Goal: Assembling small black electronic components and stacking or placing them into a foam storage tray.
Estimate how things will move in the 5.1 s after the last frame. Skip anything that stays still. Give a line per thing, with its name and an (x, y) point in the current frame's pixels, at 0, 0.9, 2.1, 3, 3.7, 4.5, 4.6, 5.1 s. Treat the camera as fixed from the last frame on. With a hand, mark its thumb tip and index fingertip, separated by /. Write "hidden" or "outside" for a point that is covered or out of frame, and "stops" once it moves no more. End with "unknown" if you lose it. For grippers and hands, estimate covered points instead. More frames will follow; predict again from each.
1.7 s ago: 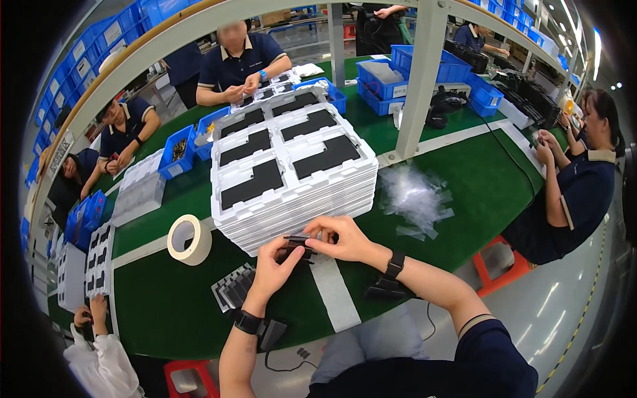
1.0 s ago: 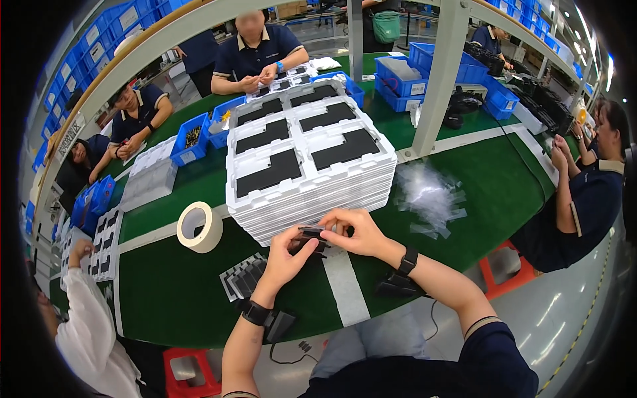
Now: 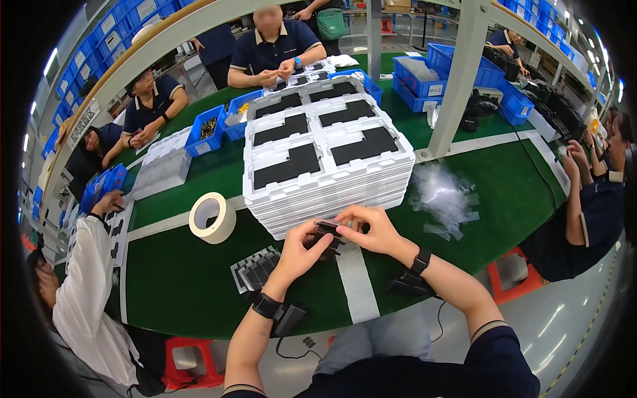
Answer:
black adhesive strips on clear backing sheet: (327, 232) (336, 247) (336, 255) (338, 259) stops
left hand: (330, 236)/(333, 225) (341, 251)/(343, 232) (342, 260)/(340, 235) (346, 255)/(345, 237) (334, 229)/(335, 218) stops
right hand: (339, 231)/(338, 221) (345, 222)/(347, 218) (346, 224)/(346, 220) (350, 222)/(351, 220) (352, 222)/(352, 219) (351, 228)/(352, 221) stops

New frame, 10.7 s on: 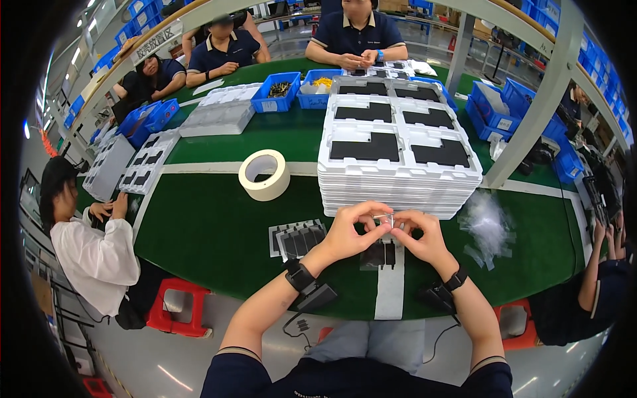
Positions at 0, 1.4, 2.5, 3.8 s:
left hand: (386, 228)/(390, 210) (387, 224)/(388, 212) (390, 228)/(387, 225) (388, 226)/(388, 220)

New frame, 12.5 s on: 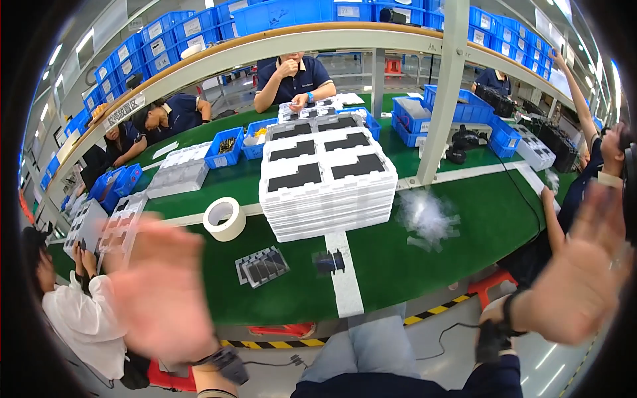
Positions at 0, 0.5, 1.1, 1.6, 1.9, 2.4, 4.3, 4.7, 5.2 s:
flat black L-shaped plate: (347, 141) (347, 141) (347, 141) (332, 147) (334, 139) (312, 241) stops
left hand: (145, 275)/(160, 214) (323, 262)/(323, 258) (326, 270)/(326, 261) (327, 268)/(325, 263) (308, 241)/(306, 238) (305, 246)/(303, 238) (306, 239)/(303, 236) stops
right hand: (577, 292)/(601, 185) (365, 153)/(363, 140) (344, 143)/(346, 133) (341, 143)/(335, 130) (347, 144)/(347, 136) (321, 245)/(318, 237) (321, 237)/(324, 233) stops

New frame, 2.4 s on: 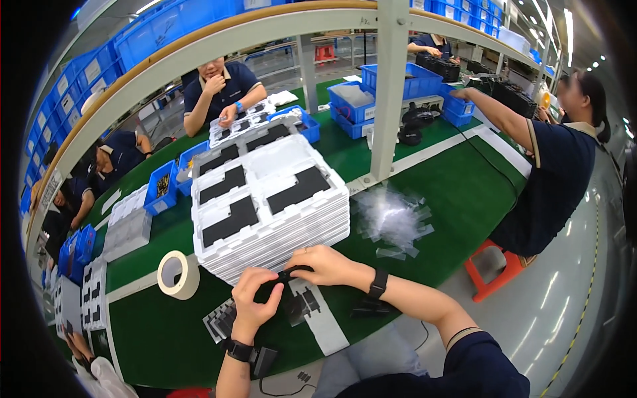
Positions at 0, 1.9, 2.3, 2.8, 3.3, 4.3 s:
left hand: (277, 284)/(272, 278) (276, 273)/(272, 270) (277, 274)/(273, 271) (278, 273)/(273, 270) (284, 272)/(279, 269) (287, 270)/(282, 266)
right hand: (295, 276)/(290, 268) (293, 268)/(295, 262) (294, 269)/(294, 262) (294, 269)/(294, 262) (300, 266)/(300, 260) (301, 264)/(300, 258)

